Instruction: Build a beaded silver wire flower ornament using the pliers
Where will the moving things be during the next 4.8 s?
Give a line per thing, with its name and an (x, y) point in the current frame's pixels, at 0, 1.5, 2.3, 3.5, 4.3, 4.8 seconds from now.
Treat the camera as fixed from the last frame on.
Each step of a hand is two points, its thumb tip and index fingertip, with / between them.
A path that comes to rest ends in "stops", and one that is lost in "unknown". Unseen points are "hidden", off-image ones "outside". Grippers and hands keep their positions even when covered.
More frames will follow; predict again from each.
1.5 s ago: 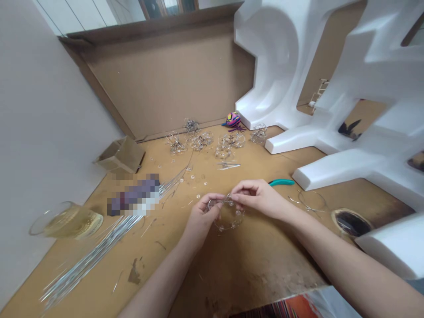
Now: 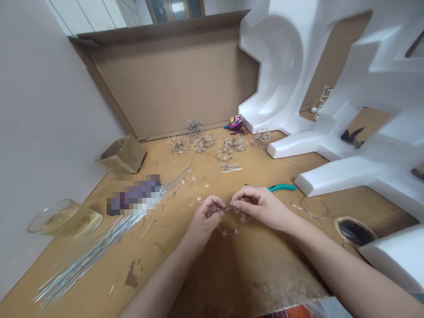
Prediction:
left hand: (224, 212)/(223, 208) (218, 203)/(218, 206) (224, 208)/(227, 210) (218, 201)/(222, 204) (219, 205)/(223, 206) (221, 204)/(220, 205)

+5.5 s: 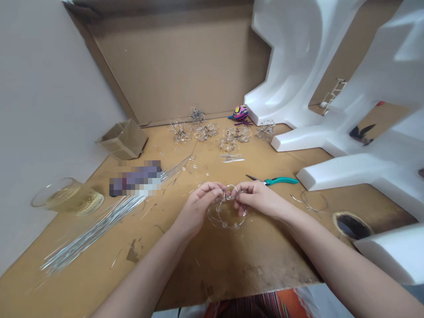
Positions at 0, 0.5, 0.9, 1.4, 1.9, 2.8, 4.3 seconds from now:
beaded silver wire flower ring: (227, 208) (224, 210) (221, 209) (225, 215) (224, 224) (222, 227) (219, 232)
teal-handled needle-nose pliers: (270, 182) (270, 182) (270, 182) (266, 187) (269, 187) (277, 214) (281, 225)
left hand: (221, 190)/(222, 193) (217, 187)/(219, 192) (215, 186)/(216, 189) (216, 188)/(218, 191) (215, 190)/(215, 195) (225, 198)/(226, 204) (223, 201)/(222, 207)
right hand: (237, 200)/(233, 201) (236, 201)/(231, 204) (232, 197)/(230, 202) (272, 200)/(267, 180) (278, 200)/(273, 182) (309, 224)/(294, 214) (305, 238)/(285, 222)

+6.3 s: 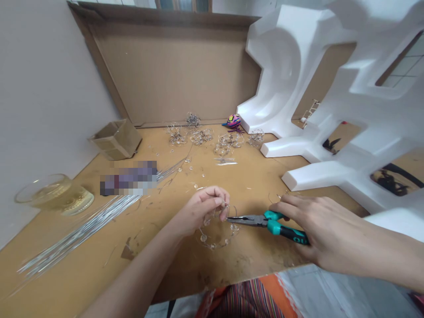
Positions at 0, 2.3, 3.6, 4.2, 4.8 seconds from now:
beaded silver wire flower ring: (218, 228) (221, 228) (219, 215) (220, 225) (222, 226)
teal-handled needle-nose pliers: (273, 223) (274, 218) (282, 210) (265, 211) (263, 217)
left hand: (225, 200)/(222, 206) (230, 204)/(230, 211) (230, 195)/(225, 203) (231, 199)/(231, 205) (237, 206)/(236, 208)
right hand: (297, 232)/(280, 222) (303, 223)/(289, 217) (297, 218)/(281, 203) (287, 221)/(266, 209) (283, 228)/(265, 217)

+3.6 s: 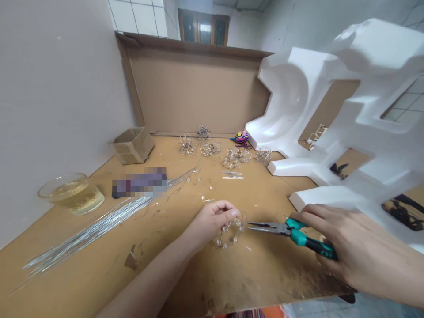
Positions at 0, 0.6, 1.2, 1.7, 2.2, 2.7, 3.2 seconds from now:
beaded silver wire flower ring: (230, 230) (230, 241) (232, 242) (242, 218) (240, 220) stops
teal-handled needle-nose pliers: (293, 231) (275, 230) (273, 237) (279, 225) (279, 220) (281, 217) (284, 217)
left hand: (241, 211)/(236, 218) (242, 215)/(241, 220) (248, 222)/(246, 224) (238, 206)/(239, 218) (241, 208)/(236, 222) stops
right hand: (309, 241)/(292, 224) (298, 244)/(276, 228) (294, 251)/(275, 238) (295, 240)/(276, 222) (292, 228)/(278, 209) (295, 218)/(281, 203) (296, 219)/(282, 204)

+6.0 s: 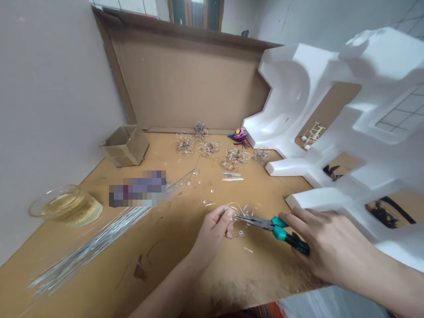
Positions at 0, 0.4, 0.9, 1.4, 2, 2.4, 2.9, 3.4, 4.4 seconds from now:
beaded silver wire flower ring: (238, 220) (227, 213) (239, 221) (235, 223) (238, 229) (237, 230) (241, 227) (239, 226) (236, 217)
teal-handled needle-nose pliers: (277, 228) (278, 215) (261, 210) stops
left hand: (233, 209)/(233, 222) (221, 200)/(223, 210) (231, 206)/(233, 215) (232, 208)/(232, 218) (225, 213)/(226, 216) (225, 213)/(223, 213) (231, 214)/(231, 218) (231, 217)/(231, 212) (228, 206)/(225, 210)
right hand: (293, 234)/(283, 224) (291, 230)/(277, 209) (263, 216)/(263, 206) (243, 213)/(240, 216) (240, 214)/(237, 219) (241, 215)/(237, 220) (242, 214)/(236, 215) (241, 215)/(235, 210) (238, 235)/(236, 199)

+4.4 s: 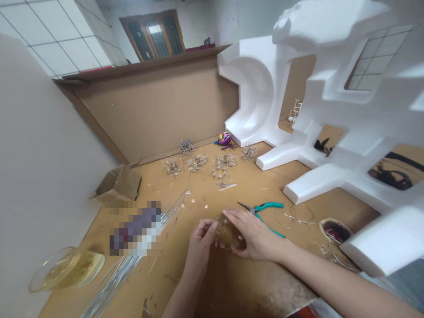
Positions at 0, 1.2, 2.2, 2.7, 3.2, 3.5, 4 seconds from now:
beaded silver wire flower ring: (228, 232) (228, 242) (228, 244) stops
right hand: (237, 250)/(225, 213) (227, 189)/(228, 185) (226, 191)/(225, 186) (229, 191)/(227, 187) (228, 190)/(227, 185) (231, 191)/(228, 192) (230, 211)/(229, 215)

